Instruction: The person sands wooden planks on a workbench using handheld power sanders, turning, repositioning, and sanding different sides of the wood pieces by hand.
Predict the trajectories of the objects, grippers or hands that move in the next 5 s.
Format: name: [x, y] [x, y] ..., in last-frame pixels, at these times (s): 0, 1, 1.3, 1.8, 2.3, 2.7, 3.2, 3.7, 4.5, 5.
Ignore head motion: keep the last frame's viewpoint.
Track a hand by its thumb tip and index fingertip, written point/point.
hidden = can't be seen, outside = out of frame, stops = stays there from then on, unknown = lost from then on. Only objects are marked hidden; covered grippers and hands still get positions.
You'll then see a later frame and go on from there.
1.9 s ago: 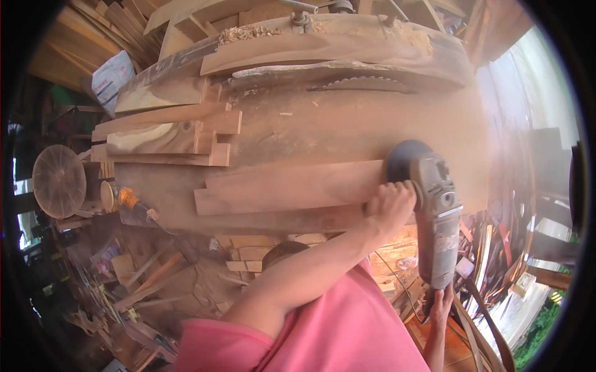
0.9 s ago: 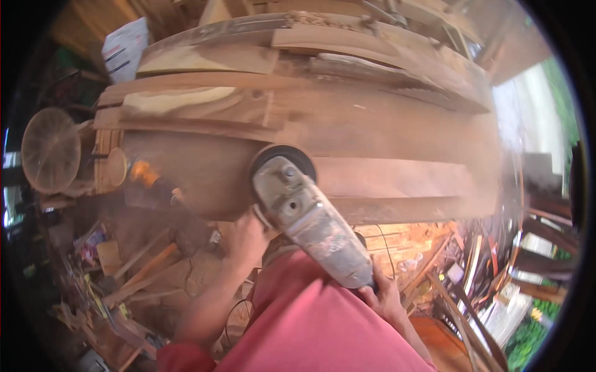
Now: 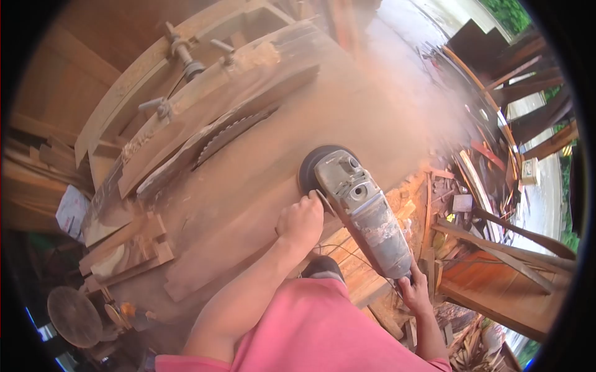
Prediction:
large gray disc sander: [365, 206] [373, 146] [366, 135] [374, 126] [365, 144] stops
small orange disc sander: [128, 311] [128, 311] [128, 311] [128, 311] [128, 311] [128, 311] [128, 311] [124, 317] [238, 326] [261, 295]
plain pinkish wooden plank: [256, 228] [256, 228] [256, 228] [256, 228] [222, 237] [215, 243] [223, 245] stops
left hand: [312, 207]/[310, 204] [399, 128]/[399, 120] [414, 191]/[412, 177] [210, 290]/[192, 278] [192, 293]/[166, 269] [183, 301]/[162, 278] [128, 307]/[122, 316] [134, 320]/[130, 316] [230, 347]/[226, 323] [258, 331]/[252, 309]
right hand: [400, 278]/[408, 251] [366, 230]/[366, 231] [371, 213]/[368, 220] [384, 195]/[373, 195] [260, 243]/[260, 219] [205, 284]/[182, 275] [194, 285]/[190, 276] [171, 327]/[172, 307] [242, 318]/[245, 301] [264, 285]/[271, 270]

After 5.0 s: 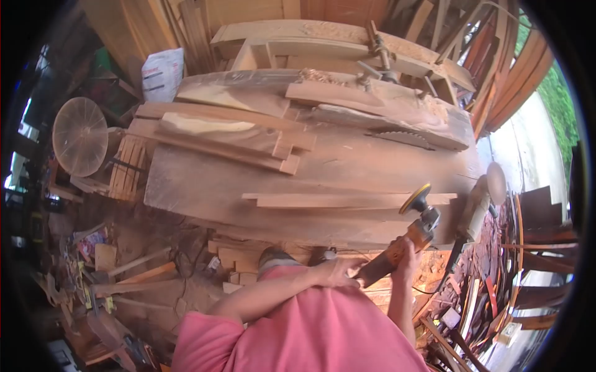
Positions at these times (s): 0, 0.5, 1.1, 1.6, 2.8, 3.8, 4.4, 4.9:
small orange disc sander: [406, 244] [318, 212] [291, 210] [270, 207] [364, 212] [317, 213] [403, 213] [461, 211]
plain pinkish wooden plank: [354, 200] [356, 203] [353, 208] [345, 207] [344, 212] [364, 211] stops
left hand: [358, 280]/[364, 259] [269, 212]/[253, 187] [266, 210]/[261, 199] [262, 205]/[259, 198] [266, 211]/[257, 194] [268, 204]/[273, 193] [272, 209]/[273, 196] [272, 211]/[271, 196]
right hand: [407, 239]/[409, 234] [315, 230]/[339, 203] [285, 225]/[307, 208] [263, 219]/[287, 200] [351, 224]/[378, 212] [315, 229]/[339, 208] [396, 228]/[415, 217] [452, 219]/[466, 216]

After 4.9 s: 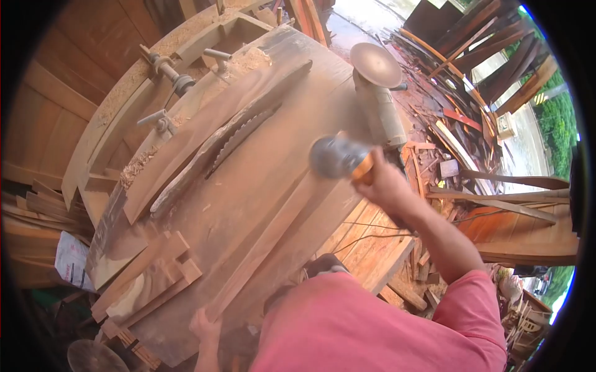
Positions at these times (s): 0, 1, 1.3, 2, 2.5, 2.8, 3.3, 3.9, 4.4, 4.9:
small orange disc sander: [359, 165] [244, 316] [289, 264] [388, 128] [326, 268] [259, 319] [204, 341] [304, 222] [400, 173] [403, 269]
plain pinkish wooden plank: [279, 223] [285, 220] [283, 219] [279, 217] [263, 215] [257, 221] [259, 224] [264, 222] [272, 222] [259, 161]
left hand: [220, 314]/[208, 308] [218, 315]/[208, 309] [219, 313]/[208, 307] [220, 313]/[208, 309] [210, 317]/[194, 301] [196, 316]/[185, 308] [195, 316]/[186, 308] [198, 316]/[187, 313] [219, 328]/[197, 312] [233, 245]/[213, 221]
right hand: [356, 183]/[370, 159] [263, 325]/[251, 295] [299, 278]/[300, 243] [385, 143]/[399, 124] [325, 281]/[336, 248] [268, 326]/[263, 298] [220, 345]/[206, 325] [312, 236]/[322, 206] [392, 184]/[406, 161] [394, 276]/[407, 250]

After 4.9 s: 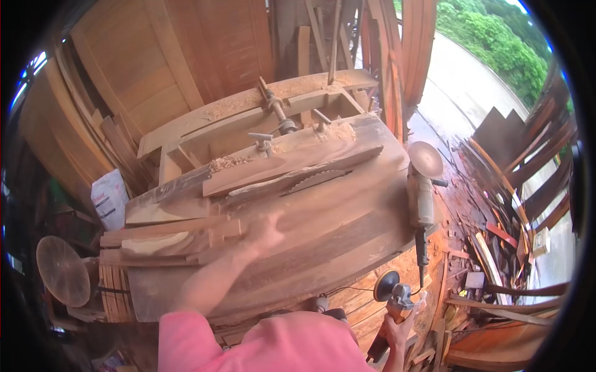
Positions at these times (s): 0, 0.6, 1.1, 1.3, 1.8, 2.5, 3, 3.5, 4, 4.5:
small orange disc sander: [398, 312] [394, 288] [232, 275] [185, 282] [148, 300] [145, 295] stops
plain pinkish wooden plank: [321, 205] [282, 151] stops
wooden plank with pale streak and dark grain: [170, 245] [170, 245] [170, 245] [170, 245] [172, 246] [276, 288] [306, 252] [301, 255] [309, 252] [309, 252]
left hand: [287, 234]/[281, 213] [328, 289]/[335, 268] [230, 318]/[226, 292] [197, 305]/[198, 299] [165, 309]/[155, 313] [186, 269]/[170, 266] [224, 262]/[208, 270] [232, 267]/[211, 268] [260, 279]/[231, 261] [301, 272]/[288, 249]
right hand: [388, 316]/[406, 301] [386, 292]/[405, 282] [241, 257]/[249, 251] [188, 274]/[195, 268] [200, 259]/[193, 235] [335, 297]/[334, 297] [368, 216]/[376, 204] [359, 235]/[370, 216] [412, 254]/[430, 245] [414, 252]/[416, 248]

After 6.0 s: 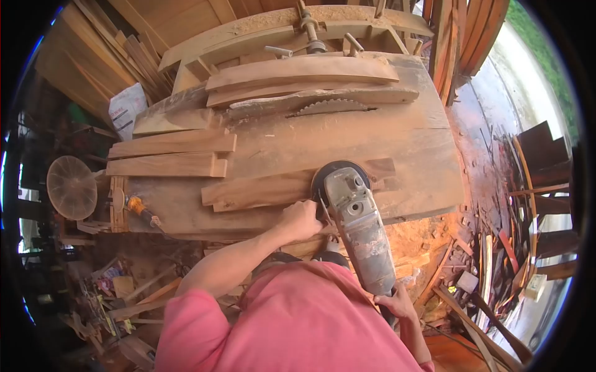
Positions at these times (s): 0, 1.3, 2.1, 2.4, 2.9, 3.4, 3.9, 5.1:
large gray disc sander: [359, 223] [402, 197] [412, 200] [373, 202] [302, 201] [412, 202] [412, 200] [241, 209]
left hand: [324, 222]/[313, 214] [361, 192]/[358, 188] [371, 195]/[370, 191] [329, 202]/[328, 195] [267, 219]/[258, 204] [368, 197]/[367, 191] [369, 203]/[366, 193] [222, 219]/[219, 212]
right hand: [373, 299]/[374, 286] [417, 271]/[426, 256] [419, 277]/[430, 262] [390, 280]/[406, 263] [335, 277]/[352, 249] [411, 282]/[425, 267] [413, 280]/[426, 264] [279, 276]/[301, 261]

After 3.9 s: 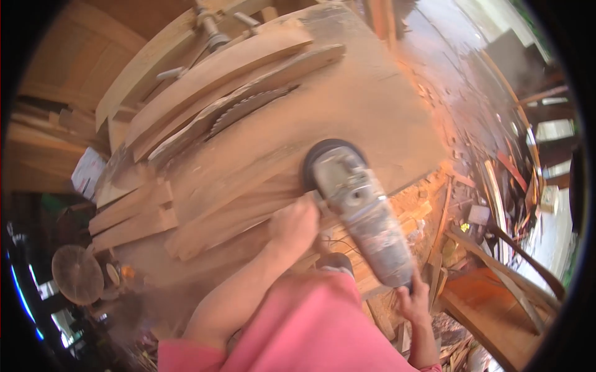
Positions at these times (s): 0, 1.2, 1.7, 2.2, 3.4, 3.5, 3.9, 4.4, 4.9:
large gray disc sander: [361, 208] [206, 261] [219, 253] [280, 237] [183, 268] [180, 268] [202, 266] [212, 263] [297, 244]
long brown plank with tenon: [134, 229] [134, 229] [134, 229] [134, 221] stops
left hand: [314, 216]/[308, 205] [187, 272]/[182, 266] [169, 263]/[169, 256] [147, 216]/[152, 221] [168, 275]/[167, 270] [164, 276]/[163, 272] [182, 268]/[182, 264] [184, 269]/[184, 265] [248, 241]/[247, 238]
right hand: [395, 286]/[411, 259] [246, 319]/[266, 295] [245, 317]/[265, 292] [297, 319]/[319, 298] [218, 319]/[233, 295] [219, 317]/[232, 293] [237, 326]/[256, 315] [263, 325]/[272, 299] [335, 315]/[345, 299]

